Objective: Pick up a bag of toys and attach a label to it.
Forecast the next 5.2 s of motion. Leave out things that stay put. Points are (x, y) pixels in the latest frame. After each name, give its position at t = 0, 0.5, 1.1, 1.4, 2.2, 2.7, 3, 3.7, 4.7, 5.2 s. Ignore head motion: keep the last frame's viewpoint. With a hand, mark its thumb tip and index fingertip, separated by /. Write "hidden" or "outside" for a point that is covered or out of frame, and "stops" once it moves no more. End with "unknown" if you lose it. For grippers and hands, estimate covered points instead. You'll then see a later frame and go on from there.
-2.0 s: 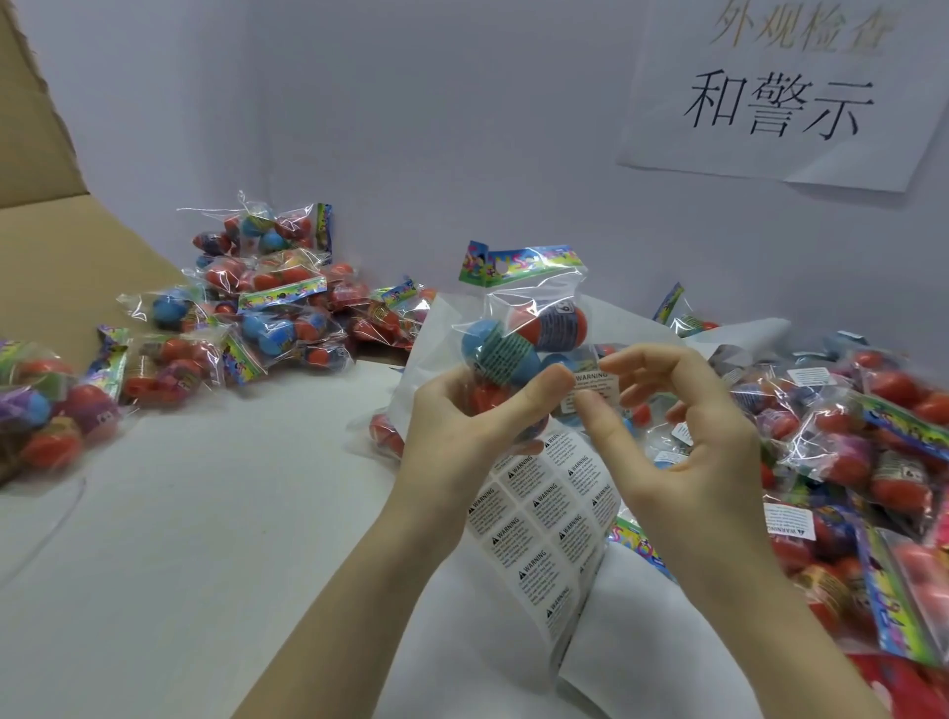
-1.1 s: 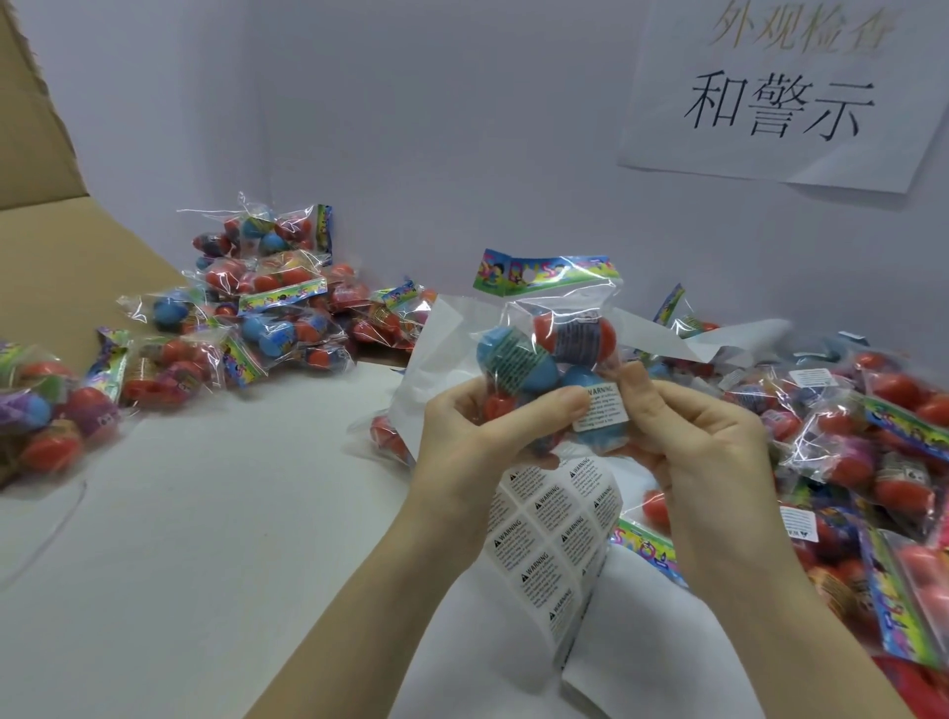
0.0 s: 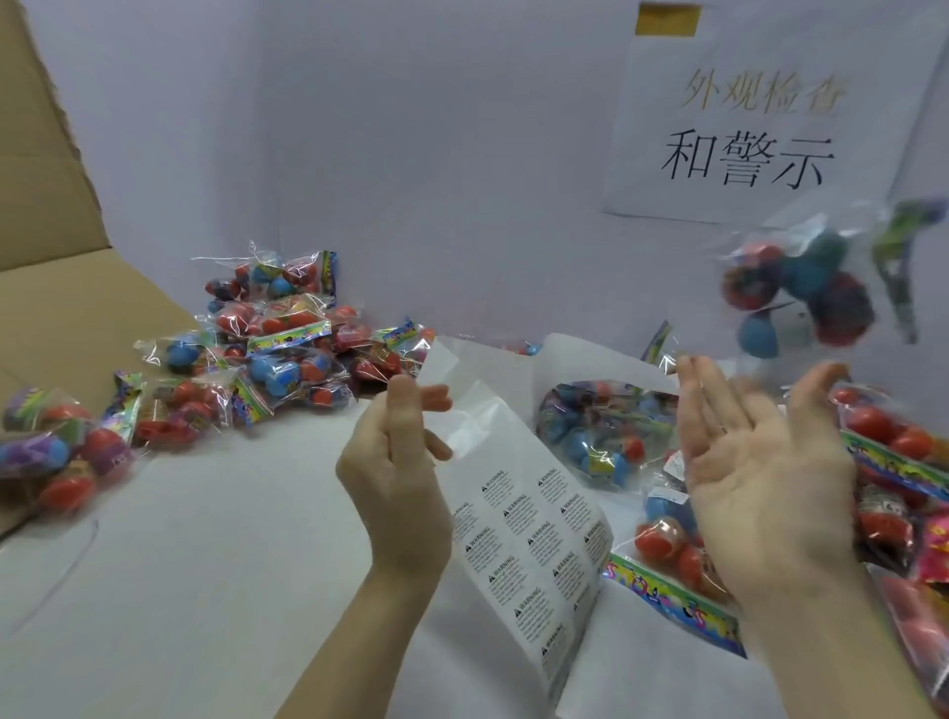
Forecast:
clear bag of blue and red toy eggs: (808, 292) (823, 334) (842, 387) (852, 414) stops
clear bag of red eggs with one blue-purple egg: (62, 455) (26, 456) (198, 367) (614, 384) (590, 472) (567, 413) (580, 409) (521, 408) (512, 404) (534, 383)
small white warning label: (793, 325) (803, 350) (815, 381) (822, 397) stops
left hand: (399, 372)/(451, 392) (219, 435)/(116, 392) (359, 373)/(283, 290) (631, 408)/(583, 280) (626, 494)/(595, 453) (600, 446)/(555, 401) (597, 431)/(579, 413) (545, 452)/(557, 430) (569, 426)/(553, 411) (532, 386)/(584, 389)
right hand: (812, 359)/(707, 335) (574, 445)/(590, 389) (562, 439)/(571, 409) (640, 394)/(560, 404) (589, 464)/(582, 442) (563, 474)/(551, 441) (574, 444)/(575, 426) (586, 402)/(585, 392) (550, 432)/(564, 393) (544, 438)/(584, 371)

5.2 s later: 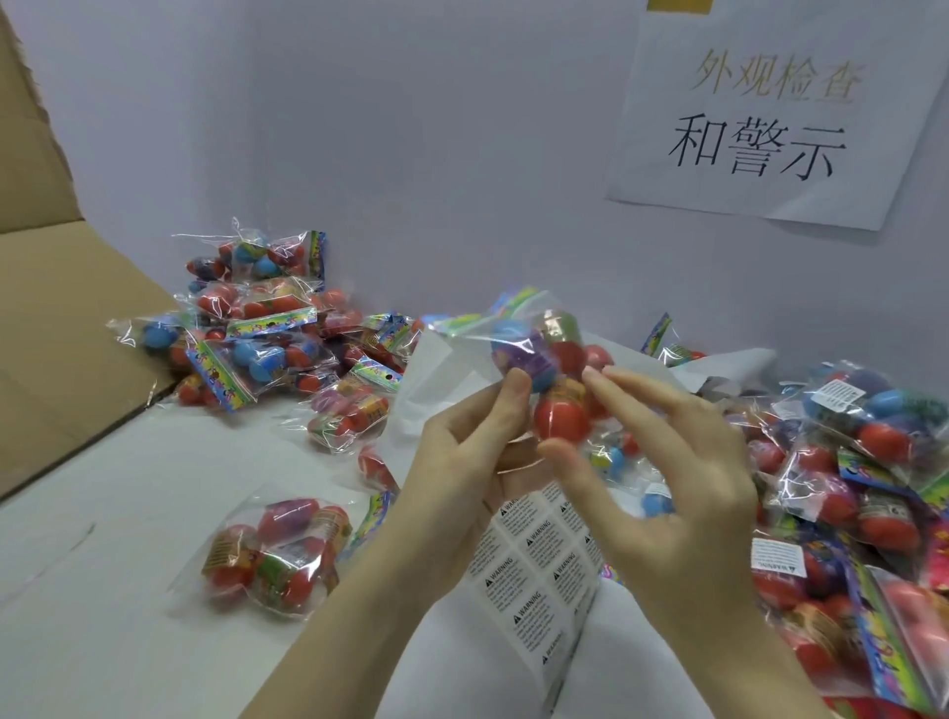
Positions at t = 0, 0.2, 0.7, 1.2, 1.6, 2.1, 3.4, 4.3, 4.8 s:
clear bag of red eggs with one blue-purple egg: (552, 374) (566, 370) (527, 382) (541, 391) (591, 367) (368, 346) (490, 381) (481, 391) (460, 374)
sheet of warning labels: (531, 549) (531, 549) (531, 549) (531, 549) (531, 549) (531, 549) (556, 505) (545, 514) (534, 509)
left hand: (537, 377)/(592, 381) (547, 361)/(585, 356) (553, 404)/(563, 420) (588, 428)/(569, 428) (567, 397)/(566, 399) (397, 349)/(412, 348) (524, 409)/(543, 370) (505, 410)/(534, 373) (486, 383)/(503, 362)
right hand: (549, 434)/(593, 362) (553, 430)/(602, 352) (587, 398)/(597, 364) (581, 418)/(570, 400) (619, 391)/(643, 375) (503, 471)/(540, 412) (543, 439)/(558, 403) (556, 456)/(556, 443) (549, 455)/(553, 453)

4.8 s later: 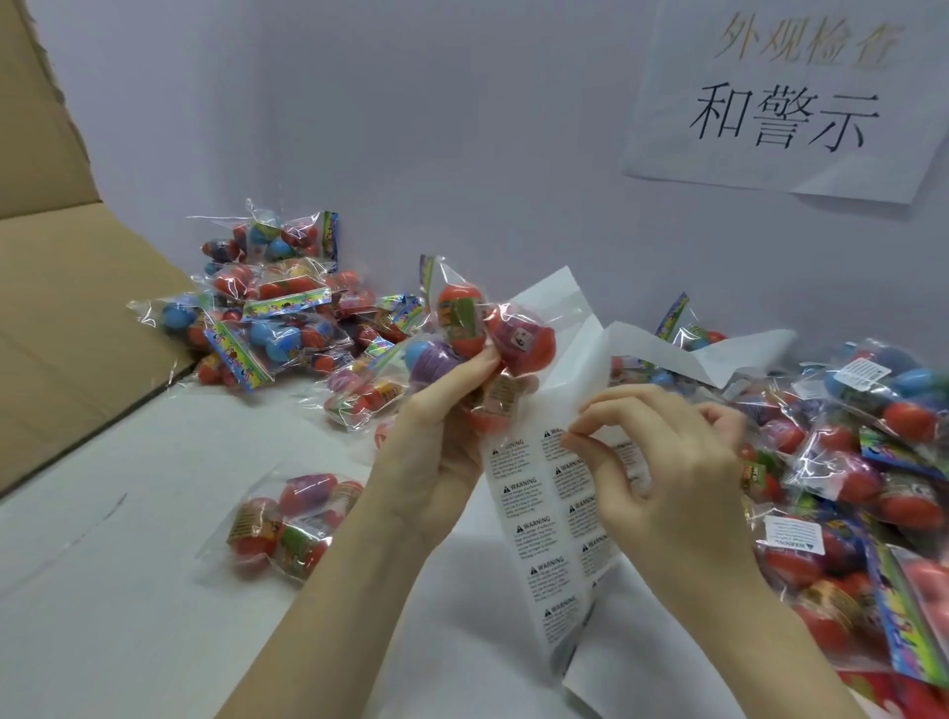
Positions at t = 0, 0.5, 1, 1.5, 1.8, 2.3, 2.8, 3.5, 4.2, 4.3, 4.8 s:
clear bag of red eggs with one blue-purple egg: (477, 350) (417, 335) (502, 360) (552, 385) (548, 381) (544, 377) (537, 372) (541, 373) (566, 348) (593, 348) (525, 334)
sheet of warning labels: (552, 482) (541, 515) stops
small white warning label: (571, 442) (610, 419) (623, 427) (611, 433) (603, 430) (600, 425) (589, 419) (604, 426) (619, 383) (611, 392) hidden
left hand: (503, 358)/(520, 337) (461, 333)/(448, 331) (534, 385)/(532, 378) (582, 367)/(581, 388) (576, 364)/(579, 374) (575, 362)/(579, 369) (608, 448)/(573, 401) (591, 437)/(582, 408) (579, 378)/(508, 325) (572, 366)/(521, 336) (578, 343)/(584, 352)
right hand: (566, 431)/(570, 429) (610, 415)/(628, 417) (648, 415)/(640, 414) (634, 421)/(631, 424) (611, 419)/(625, 422) (605, 418)/(615, 414) (592, 405)/(607, 367) (635, 393)/(572, 425) (598, 400)/(623, 333) (579, 394)/(634, 316) (528, 456)/(544, 364)

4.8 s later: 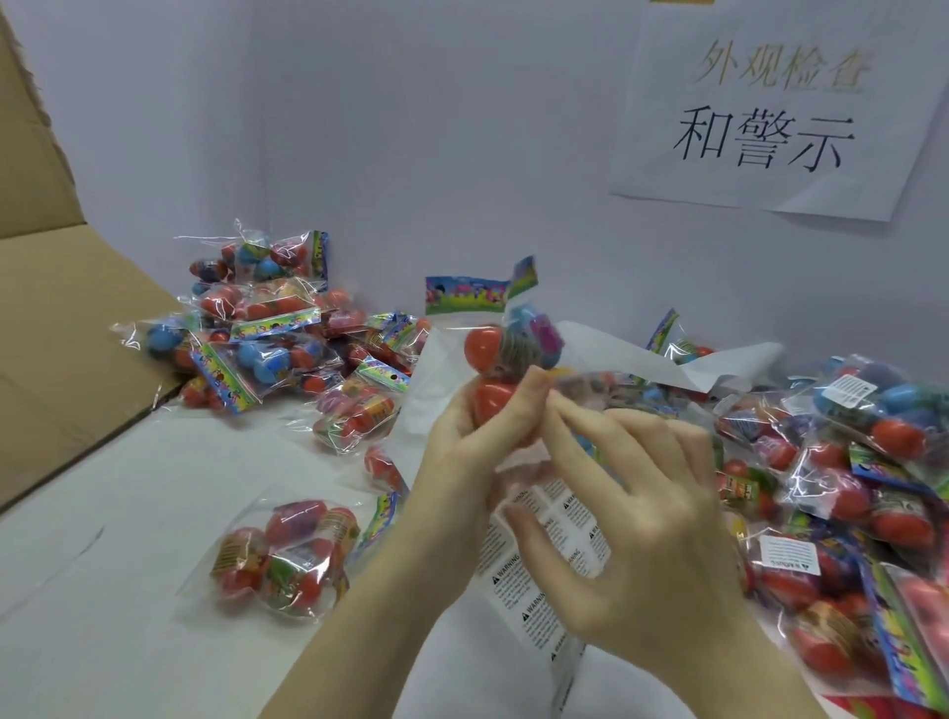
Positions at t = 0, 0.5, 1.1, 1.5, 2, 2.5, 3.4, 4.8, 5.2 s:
clear bag of red eggs with one blue-purple egg: (515, 363) (543, 410) (881, 292) (842, 359) stops
clear bag of red toy eggs: (285, 556) (285, 556) (285, 556) (314, 561) (252, 353) (616, 422) (604, 452) (551, 387) (548, 384)
left hand: (569, 368)/(575, 375) (555, 388)/(554, 388) (381, 314)/(442, 332) (359, 487)/(296, 456) (207, 279)/(190, 306) (621, 428)/(588, 396) (594, 468)/(598, 463) (553, 404)/(579, 397) (563, 402)/(584, 393)
right hand: (520, 482)/(535, 388) (575, 438)/(543, 448) (876, 340)/(743, 309) (575, 439)/(603, 360) (574, 417)/(588, 384) (636, 401)/(593, 403) (603, 416)/(584, 396) (625, 381)/(621, 356) (658, 403)/(630, 391)

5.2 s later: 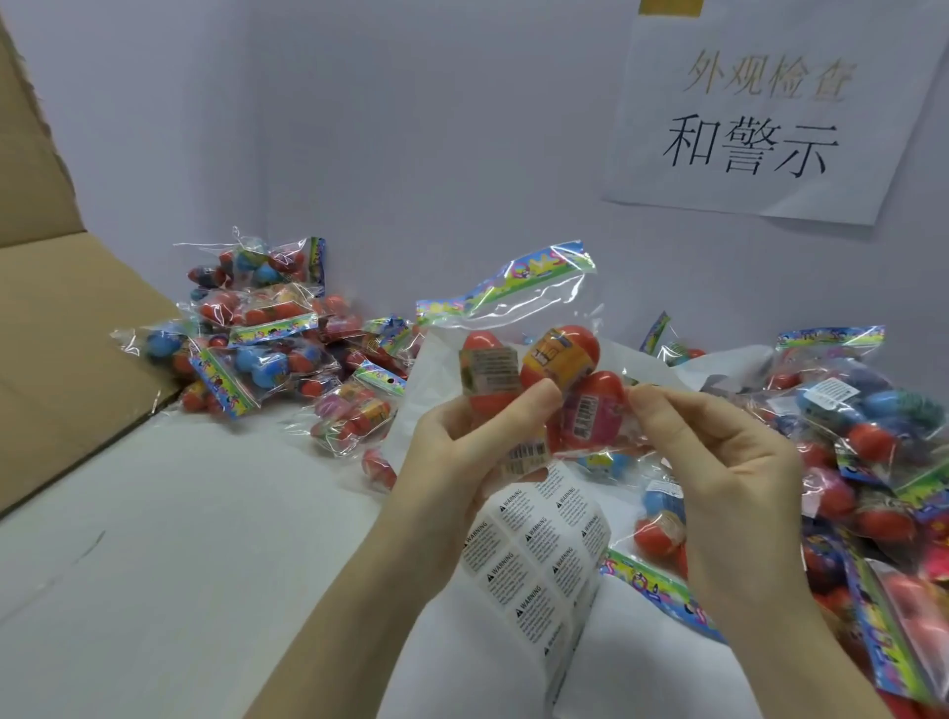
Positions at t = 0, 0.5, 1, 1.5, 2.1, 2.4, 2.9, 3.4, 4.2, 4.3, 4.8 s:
clear bag of red toy eggs: (537, 385) (471, 359) (406, 334) (463, 370) (464, 370) (475, 381) (480, 381) (480, 388) (457, 358) (504, 385) (519, 392)
sheet of warning labels: (531, 546) (519, 530) (544, 476) (531, 522) (523, 528) (526, 532) (530, 528) (530, 529) (535, 544) stops
small white warning label: hidden hidden hidden hidden hidden hidden hidden (526, 494) (615, 440) (615, 436) (579, 443)
right hand: (643, 403)/(616, 392) (533, 475)/(545, 423) (571, 437)/(566, 407) (506, 478)/(508, 443) (496, 490)/(508, 469) (514, 485)/(529, 475) (524, 475)/(524, 475) (528, 474)/(539, 483) (625, 440)/(617, 436) (632, 440)/(619, 437) (608, 438)/(596, 443)

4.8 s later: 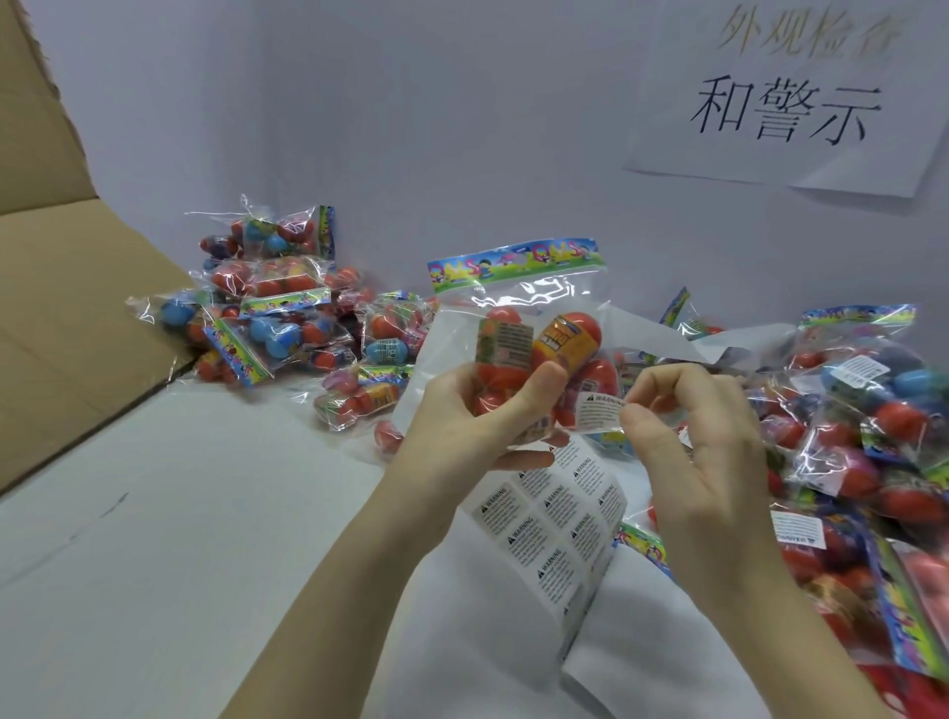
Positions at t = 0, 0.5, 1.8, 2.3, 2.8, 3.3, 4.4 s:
clear bag of red toy eggs: (537, 363) (537, 365) (569, 349) (575, 357) (640, 352) outside outside
clear bag of red eggs with yellow and pink wrappers: (357, 397) (357, 397) (357, 397) (357, 397) (357, 397) (360, 391) (570, 311)
small white warning label: (601, 412) (580, 413) hidden hidden hidden hidden hidden
left hand: (570, 378)/(560, 373) (616, 425)/(578, 391) (578, 377)/(600, 379) (582, 396)/(600, 397) (516, 320)/(555, 369) (317, 364)/(310, 345) (522, 320)/(549, 344)
right hand: (632, 408)/(618, 413) (588, 388)/(628, 359) (626, 365)/(629, 334) (651, 379)/(630, 358) (652, 377)/(614, 391) (599, 432)/(620, 354) (658, 366)/(607, 348)

